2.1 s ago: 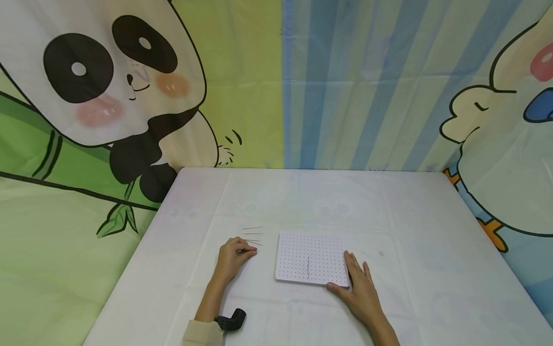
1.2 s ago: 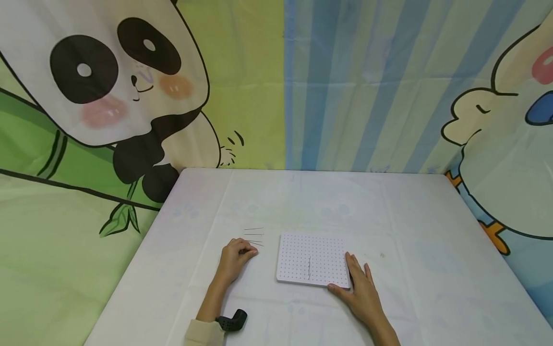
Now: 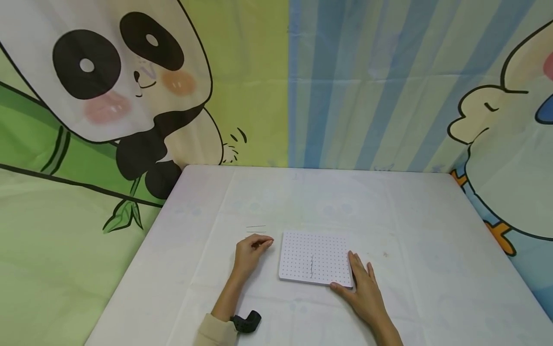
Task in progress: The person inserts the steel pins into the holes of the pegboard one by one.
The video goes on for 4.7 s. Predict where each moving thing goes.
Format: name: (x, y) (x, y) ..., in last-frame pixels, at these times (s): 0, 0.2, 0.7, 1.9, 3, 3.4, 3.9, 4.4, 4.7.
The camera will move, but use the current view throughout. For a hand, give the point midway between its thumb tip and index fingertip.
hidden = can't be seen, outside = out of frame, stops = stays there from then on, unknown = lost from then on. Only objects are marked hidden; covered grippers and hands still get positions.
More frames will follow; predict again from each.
thin steel pin: (268, 241) (278, 242) (292, 245) (313, 255) stops
left hand: (270, 242) (279, 242) (291, 243) (313, 252) (306, 251) (270, 234) (259, 242) stops

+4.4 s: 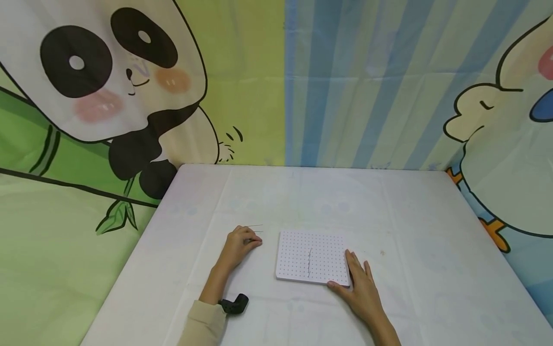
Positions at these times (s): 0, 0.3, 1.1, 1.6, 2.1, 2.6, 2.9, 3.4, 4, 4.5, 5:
thin steel pin: (255, 241) (255, 241) (255, 240) (256, 237) (258, 234) (258, 230) (275, 233) (304, 240) (310, 246) (310, 246) (301, 240)
left hand: (258, 243) (259, 243) (258, 242) (259, 240) (260, 237) (261, 231) (276, 233) (303, 240) (310, 246) (310, 247) (300, 237)

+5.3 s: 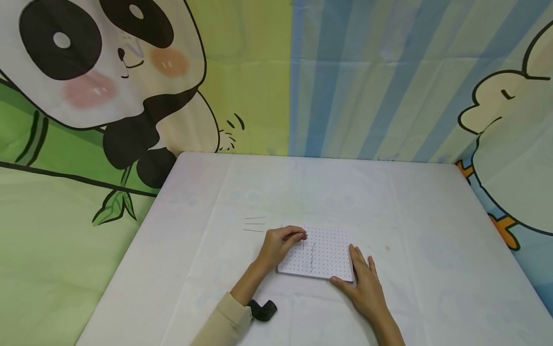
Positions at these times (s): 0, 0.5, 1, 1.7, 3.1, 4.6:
thin steel pin: (304, 238) (311, 239) stops
left hand: (302, 236) (310, 236) (313, 240) (315, 242) (255, 233) (261, 229)

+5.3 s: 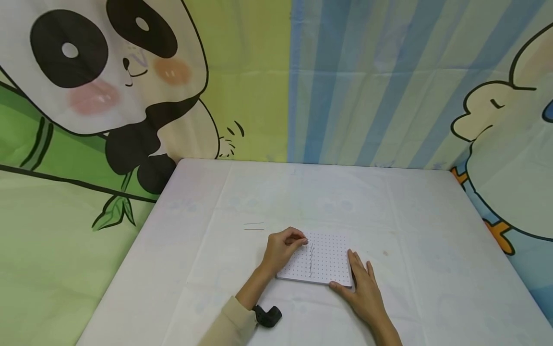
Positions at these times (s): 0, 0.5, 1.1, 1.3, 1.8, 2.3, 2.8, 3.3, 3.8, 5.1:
thin steel pin: (254, 229) (254, 229) (254, 229) (254, 229) (254, 229) (254, 229) (252, 229) (254, 230) (256, 227) (308, 238)
left hand: (302, 241) (310, 244) (311, 246) (311, 246) (302, 241) (258, 229) (256, 229) (256, 230) (257, 227) (308, 236)

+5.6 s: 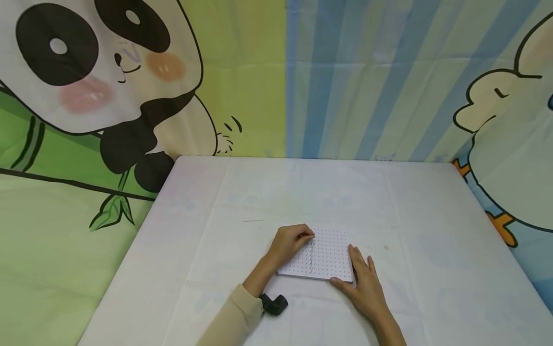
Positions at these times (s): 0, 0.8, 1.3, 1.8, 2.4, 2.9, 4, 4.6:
thin steel pin: (253, 220) (253, 220) (253, 220) (254, 219) (255, 219) (255, 219) (303, 225) (308, 230)
left hand: (312, 237) (290, 228) (259, 218) (258, 220) (258, 221) (259, 220) (304, 224) (307, 226)

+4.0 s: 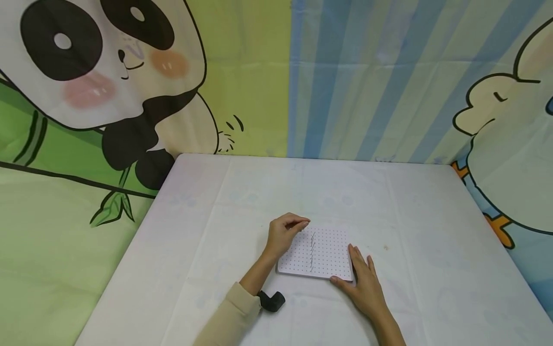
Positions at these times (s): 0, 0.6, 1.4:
thin steel pin: (305, 223) (310, 228) (313, 231)

